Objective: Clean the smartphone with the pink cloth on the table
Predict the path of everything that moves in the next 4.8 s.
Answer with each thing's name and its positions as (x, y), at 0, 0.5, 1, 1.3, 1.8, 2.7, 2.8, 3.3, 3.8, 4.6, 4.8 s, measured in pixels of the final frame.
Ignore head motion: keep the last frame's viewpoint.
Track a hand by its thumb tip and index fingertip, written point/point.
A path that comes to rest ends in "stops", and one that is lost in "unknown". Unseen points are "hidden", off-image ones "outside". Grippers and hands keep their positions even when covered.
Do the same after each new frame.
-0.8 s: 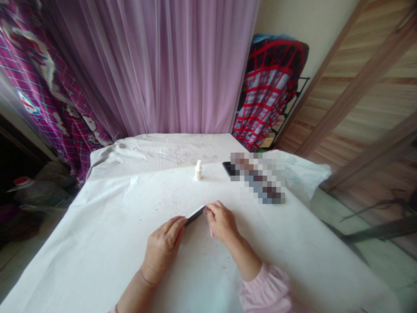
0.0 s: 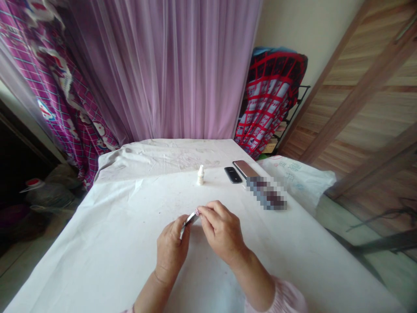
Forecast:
white smartphone: (188, 223) (185, 229) stops
pink cloth: (197, 212) (191, 220) (191, 224) (198, 216) (188, 228) (189, 227) (193, 222) (192, 223) (195, 216) stops
left hand: (187, 223)/(189, 220) (182, 236)/(187, 226) (182, 240)/(187, 233) stops
right hand: (203, 213)/(195, 211) (198, 219)/(189, 218) (198, 224)/(189, 223) (204, 218)/(196, 215) (196, 228)/(187, 227) (197, 226)/(188, 227) (200, 222)/(192, 222) (199, 224)/(191, 224) (202, 217)/(194, 217) stops

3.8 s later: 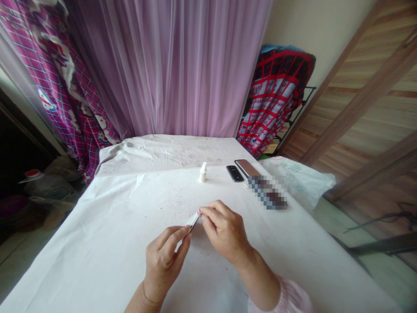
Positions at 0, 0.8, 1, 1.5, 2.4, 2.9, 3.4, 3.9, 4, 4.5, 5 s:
pink cloth: (199, 212) (198, 213) (198, 213) (210, 220) stops

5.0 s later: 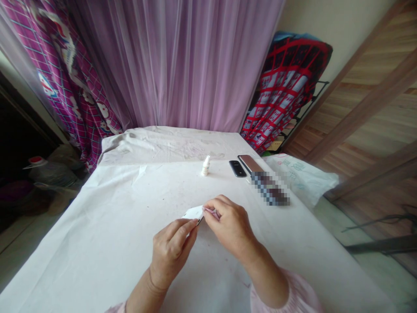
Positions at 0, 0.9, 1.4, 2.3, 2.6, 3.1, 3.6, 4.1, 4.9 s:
white smartphone: (193, 216) (192, 214) (194, 213) (184, 210) (184, 210) (179, 216) (180, 227) (178, 212) (196, 216)
pink cloth: (213, 214) (197, 219) (214, 223) (201, 215) (202, 218) (199, 224) (197, 228) (207, 229) (227, 225)
left hand: (192, 228)/(197, 223) (191, 227)/(195, 222) (188, 226)/(192, 220) (172, 213)/(174, 210) (172, 214)/(173, 210) (167, 213)/(169, 203) (178, 210)/(177, 207) (170, 208)/(168, 202) (185, 230)/(195, 228)
right hand: (208, 210)/(204, 212) (202, 219)/(193, 218) (208, 202)/(203, 201) (192, 195)/(190, 195) (191, 199)/(190, 199) (191, 207)/(189, 207) (187, 210)/(185, 209) (200, 210)/(196, 211) (222, 206)/(220, 206)

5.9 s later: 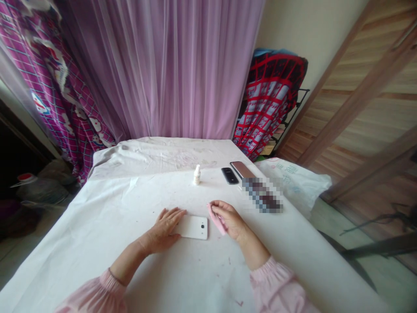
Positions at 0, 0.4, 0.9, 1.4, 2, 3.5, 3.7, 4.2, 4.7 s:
pink cloth: (214, 220) (210, 213) (208, 217) (206, 219) (209, 232) (205, 229) (203, 218) (202, 222) (205, 232)
left hand: (177, 236)/(187, 213) (189, 238)/(186, 215) (187, 236)/(183, 213) (189, 235)/(183, 214) stops

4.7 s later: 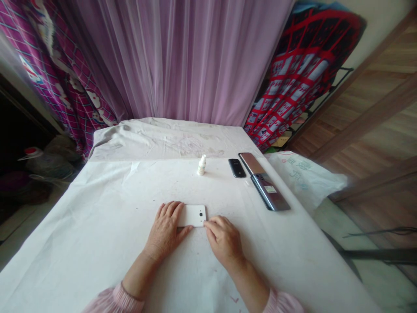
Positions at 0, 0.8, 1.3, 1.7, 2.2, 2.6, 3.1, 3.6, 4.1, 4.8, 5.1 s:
pink cloth: (206, 224) (206, 206) (203, 205) (197, 206) (190, 206) (203, 205) (204, 204) (193, 205) (203, 203) (202, 204) (196, 205)
left hand: (190, 225)/(185, 205) (176, 227)/(177, 209) (173, 225)/(174, 209) stops
right hand: (210, 225)/(203, 225) (208, 206)/(203, 207) (203, 204)/(198, 207) (198, 205)/(192, 208) (190, 205)/(184, 208) (200, 205)/(196, 206) (203, 204)/(198, 206) (191, 205)/(187, 207) (199, 205)/(195, 206) (200, 205)/(195, 206) (193, 205)/(189, 207)

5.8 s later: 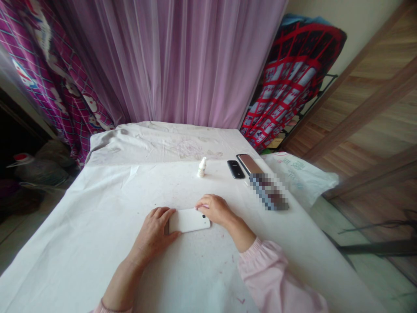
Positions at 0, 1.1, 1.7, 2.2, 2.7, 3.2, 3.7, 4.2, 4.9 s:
pink cloth: (203, 206) (195, 208) (202, 207) (206, 207) (193, 207) (196, 208) (208, 206) (200, 200) (211, 197)
right hand: (199, 208)/(194, 209) (192, 208)/(188, 210) (197, 208)/(193, 209) (204, 208)/(200, 209) (191, 209)/(187, 211) (194, 209)/(190, 210) (204, 207)/(200, 209) (197, 202)/(192, 202) (208, 197)/(202, 196)

